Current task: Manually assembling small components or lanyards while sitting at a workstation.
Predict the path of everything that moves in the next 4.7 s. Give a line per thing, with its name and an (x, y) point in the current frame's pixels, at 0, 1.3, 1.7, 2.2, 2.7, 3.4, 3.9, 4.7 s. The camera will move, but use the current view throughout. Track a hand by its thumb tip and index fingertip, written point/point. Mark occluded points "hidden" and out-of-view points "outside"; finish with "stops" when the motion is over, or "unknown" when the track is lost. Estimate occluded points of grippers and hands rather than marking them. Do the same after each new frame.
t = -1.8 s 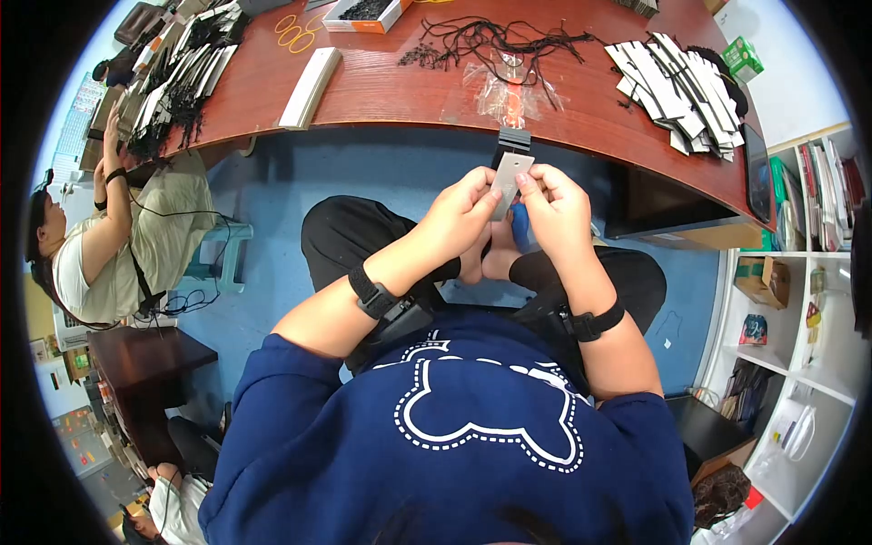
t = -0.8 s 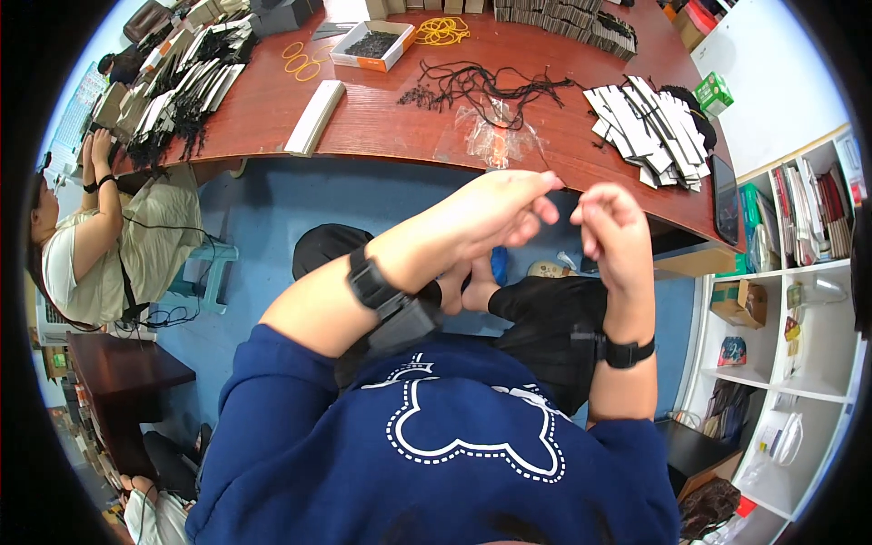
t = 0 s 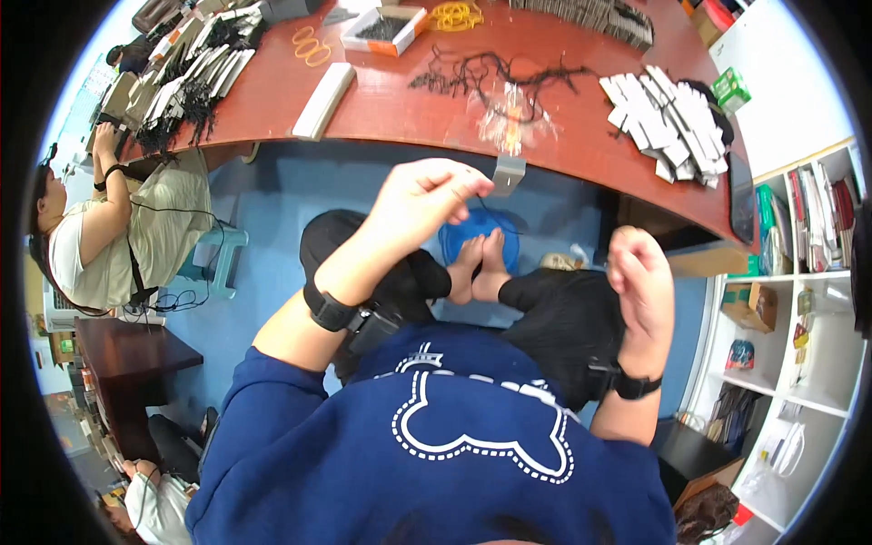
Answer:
black cord: (525, 234) (495, 237) (491, 245) (490, 252) (492, 269) (508, 253) (501, 266) (498, 280)
handful of black safety pins: hidden hidden hidden hidden hidden (395, 29) (385, 18) (397, 72)
left hand: (476, 183)/(485, 189) (480, 232)/(494, 200) (478, 201)/(479, 194) (409, 83)/(404, 79) (399, 87)/(398, 83) (390, 39)/(394, 26) (380, 21)/(378, 14) (398, 71)/(398, 65)
right hand: (620, 251)/(622, 248) (513, 228)/(505, 231) (508, 237)/(504, 238) (502, 244)/(503, 245) (501, 256)/(502, 257) (514, 246)/(512, 247) (506, 251)/(504, 254) (507, 267)/(506, 269)

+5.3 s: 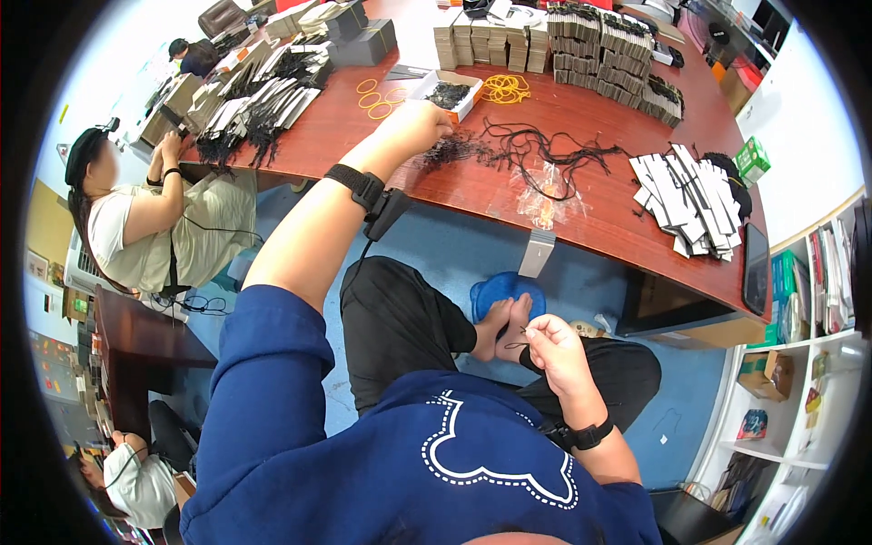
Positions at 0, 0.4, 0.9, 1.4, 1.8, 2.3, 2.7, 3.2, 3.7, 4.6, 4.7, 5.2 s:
black cord: (516, 342) (516, 340) (532, 296) (529, 306) (534, 304) (532, 303) (531, 302) (531, 301) (516, 320) (512, 300) (512, 311) (503, 321)
left hand: (442, 131)/(447, 127) (447, 131)/(450, 121) (523, 307)/(521, 295) (519, 314)/(514, 315) (525, 306)/(519, 304) (526, 305)/(520, 301) (522, 305)/(518, 302) (518, 309)/(520, 303) (513, 306)/(517, 296) (509, 286)/(509, 290) (506, 298)/(504, 299) (502, 328)/(502, 335)
right hand: (527, 330)/(526, 331) (528, 325)/(527, 329) (537, 296)/(534, 297) (532, 301)/(530, 303) (534, 304)/(539, 304) (537, 302)/(538, 303) (533, 304)/(535, 305) (535, 303)/(533, 302) (528, 310)/(526, 307) (511, 311)/(512, 315) (519, 319)/(523, 320) (514, 326)/(511, 317)

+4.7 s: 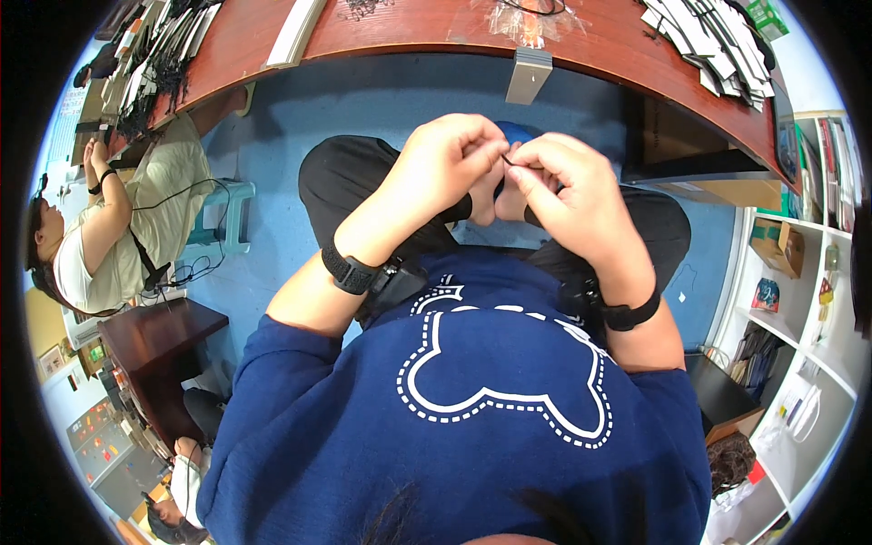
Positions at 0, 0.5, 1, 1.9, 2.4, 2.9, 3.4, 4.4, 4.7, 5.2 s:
black cord: (510, 162) (500, 177) (508, 175) (517, 173) (525, 174) (534, 160) (526, 170) (509, 164) (505, 169) (509, 158)
left hand: (498, 146)/(494, 148) (501, 186)/(503, 195) (502, 181)/(501, 187) (504, 179)/(502, 176) (502, 175)/(496, 172) (507, 165)/(503, 162) (500, 177)/(510, 155) (482, 148)/(482, 148) (491, 161)/(491, 162) (491, 157)/(490, 154)
right hand: (522, 171)/(527, 172) (516, 182)/(510, 170) (519, 162)/(511, 161) (519, 186)/(520, 179) (514, 178)/(521, 180) (526, 161)/(532, 161) (518, 173)/(522, 172) (519, 174)/(523, 172) (516, 169)/(506, 153) (515, 162)/(519, 165)

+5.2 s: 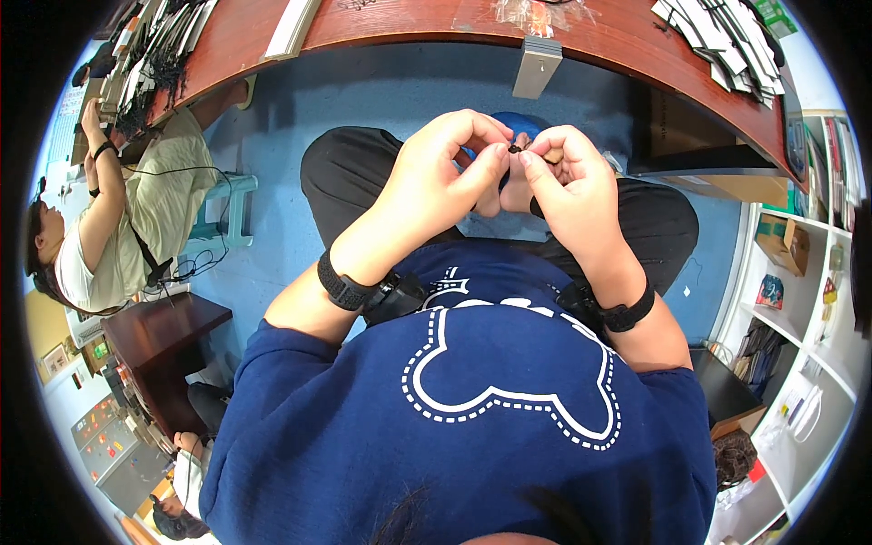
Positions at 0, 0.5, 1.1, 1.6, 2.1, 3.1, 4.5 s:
black cord: (516, 150) (516, 162) (512, 160) (515, 166) (513, 159) (511, 168) (506, 173)
right hand: (523, 154)/(527, 157) (521, 155)/(519, 154) (516, 162)/(516, 163) (519, 159)/(519, 154) (511, 166)/(512, 164) (516, 163)/(515, 160) (511, 163)/(506, 161)

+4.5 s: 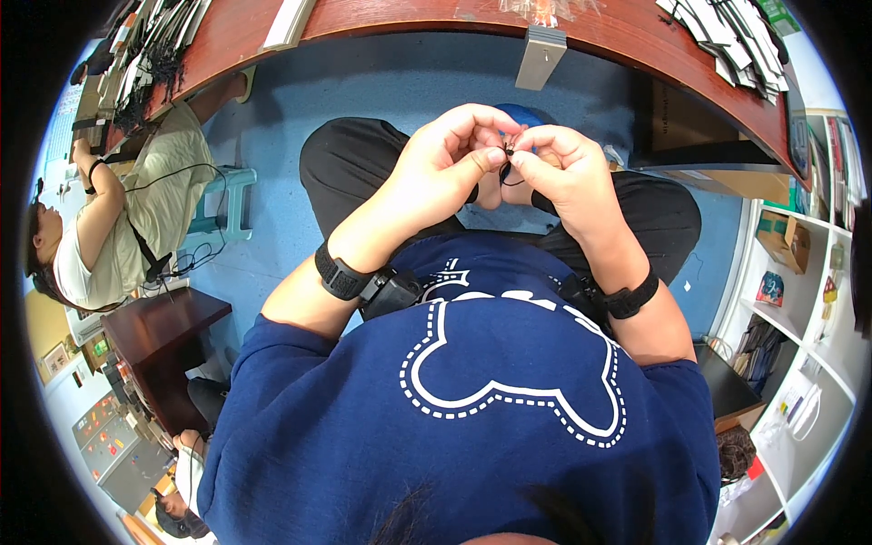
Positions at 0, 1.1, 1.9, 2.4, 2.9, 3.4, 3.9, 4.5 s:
grey paper hang tag: (538, 65) (538, 65) (540, 71) (542, 67) (540, 77) (533, 100) (535, 127) (537, 158)
black cord: (510, 163) (560, 63) (536, 109) (537, 108) (536, 118) (540, 122) (546, 148) (513, 136)
black paper hang tag: hidden hidden hidden hidden (553, 77) (551, 87) (530, 118) (533, 139)
left hand: (499, 155)/(516, 131) (526, 334)/(567, 357) (506, 108)/(530, 60) (515, 101)/(524, 51) (531, 81)/(529, 58) (535, 78)/(538, 75) (536, 152)/(551, 147) (520, 123)/(515, 127)
right hand: (514, 153)/(509, 152) (553, 94)/(547, 85) (540, 103)/(557, 64) (539, 101)/(554, 59) (544, 102)/(545, 91) (543, 114)/(546, 131) (532, 141)/(538, 147) (539, 146)/(527, 164)

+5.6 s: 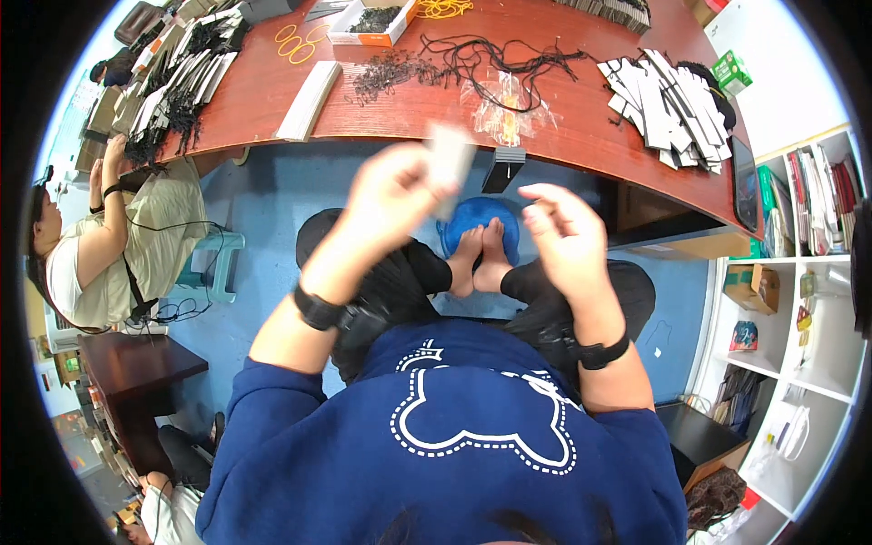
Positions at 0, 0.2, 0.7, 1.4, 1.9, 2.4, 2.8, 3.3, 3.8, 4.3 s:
grey paper hang tag: (447, 166) (500, 214) (502, 195) (502, 180) stops
black cord: hidden hidden hidden (512, 79) (526, 61) (529, 55) (487, 89) (513, 230) (486, 247) (499, 230)
left hand: (444, 178)/(440, 163) (495, 209)/(498, 215) (498, 191)/(498, 192) (467, 147)/(478, 152) (485, 35)/(497, 40) (384, 47)/(404, 45) (327, 104)/(348, 102) (450, 207)/(459, 208) (483, 235)/(493, 230) (488, 234)/(492, 225)
right hand: (524, 215)/(523, 193) (509, 200)/(509, 194) (522, 173)/(523, 174) (525, 82)/(530, 78) (552, 84)/(553, 83) (611, 70)/(613, 73) (646, 90)/(633, 90) (601, 227)/(579, 225) (512, 242)/(494, 245) (503, 229)/(491, 236)

